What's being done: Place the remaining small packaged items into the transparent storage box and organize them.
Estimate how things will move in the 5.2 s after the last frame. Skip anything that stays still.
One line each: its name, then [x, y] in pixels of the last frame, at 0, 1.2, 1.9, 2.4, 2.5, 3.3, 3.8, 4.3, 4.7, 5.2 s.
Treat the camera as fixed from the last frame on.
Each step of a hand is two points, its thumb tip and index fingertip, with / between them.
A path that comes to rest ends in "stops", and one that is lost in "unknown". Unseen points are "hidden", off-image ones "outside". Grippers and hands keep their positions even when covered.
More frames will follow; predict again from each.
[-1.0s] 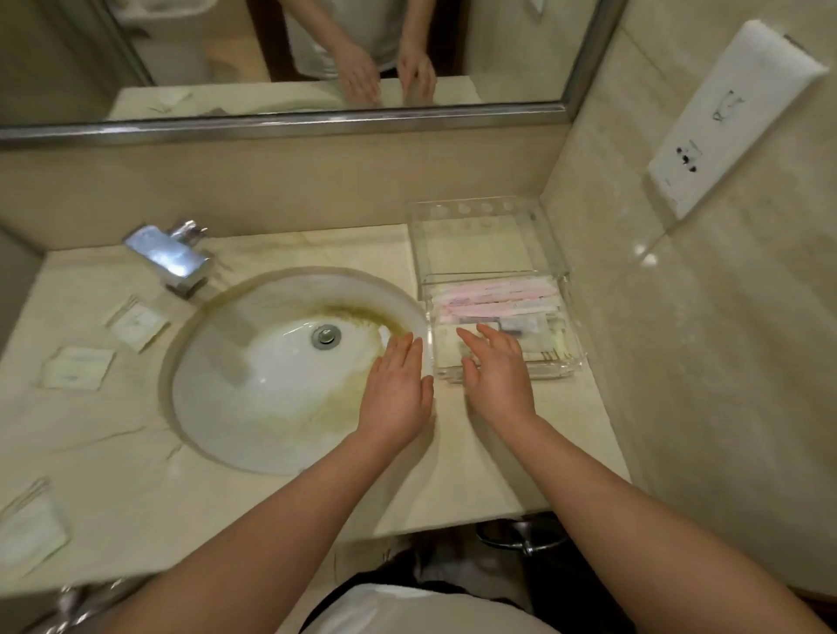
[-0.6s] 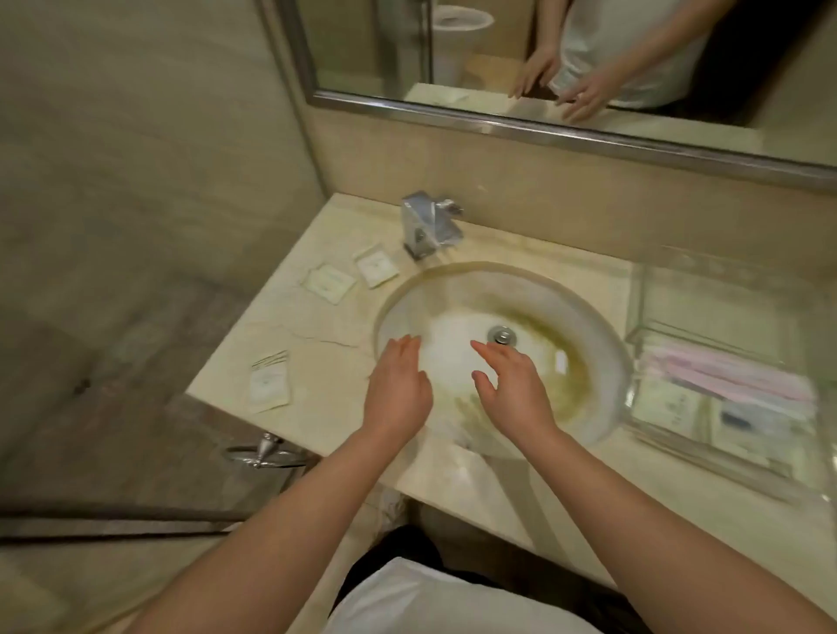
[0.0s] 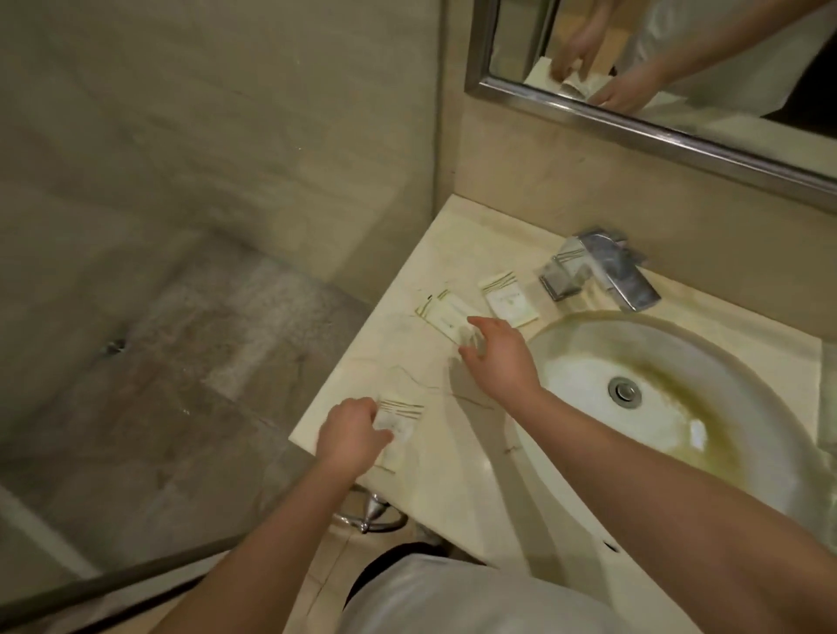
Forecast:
white sachet with gold stripes: [395, 429] [593, 392] outside outside outside outside outside outside outside outside
white sachet with gold stripes: [449, 318] [585, 381] outside outside outside outside outside outside outside outside
white sachet with gold stripes: [509, 301] [700, 445] outside outside outside outside stops
left hand: [387, 430]/[371, 429] [588, 378]/[567, 367] outside outside outside outside outside outside outside outside
right hand: [463, 349]/[472, 320] [724, 474]/[726, 432] outside outside outside outside outside outside outside outside

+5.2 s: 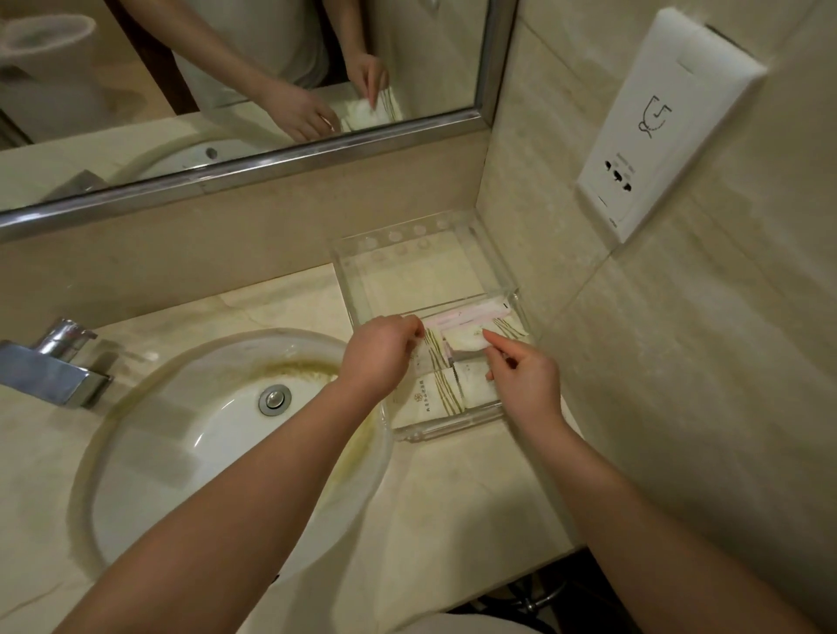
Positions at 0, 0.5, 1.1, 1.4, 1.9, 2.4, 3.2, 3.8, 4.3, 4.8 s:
white sachet with gold stripes: [421, 349] [411, 353] [409, 354] [407, 353] [381, 269] stops
transparent storage box drawer: [451, 367] [451, 367] [451, 367] [451, 367] [454, 365] [446, 346] [437, 319] [429, 301] [424, 288] [421, 281]
left hand: [408, 337]/[419, 330] [414, 397]/[416, 365] [449, 402]/[431, 353] [450, 393]/[434, 348] [389, 399]/[402, 397] [391, 376]/[380, 357] [411, 377]/[366, 349] [406, 348]/[344, 327] [400, 331]/[366, 316] [396, 326]/[358, 322]
right hand: [490, 349]/[487, 331] [487, 354]/[475, 334] [458, 374]/[470, 331] [511, 365]/[534, 336] [536, 371]/[547, 362] [530, 346]/[538, 334] [486, 343]/[531, 310] [470, 322]/[517, 289] [464, 313]/[516, 285] [462, 318]/[519, 283]

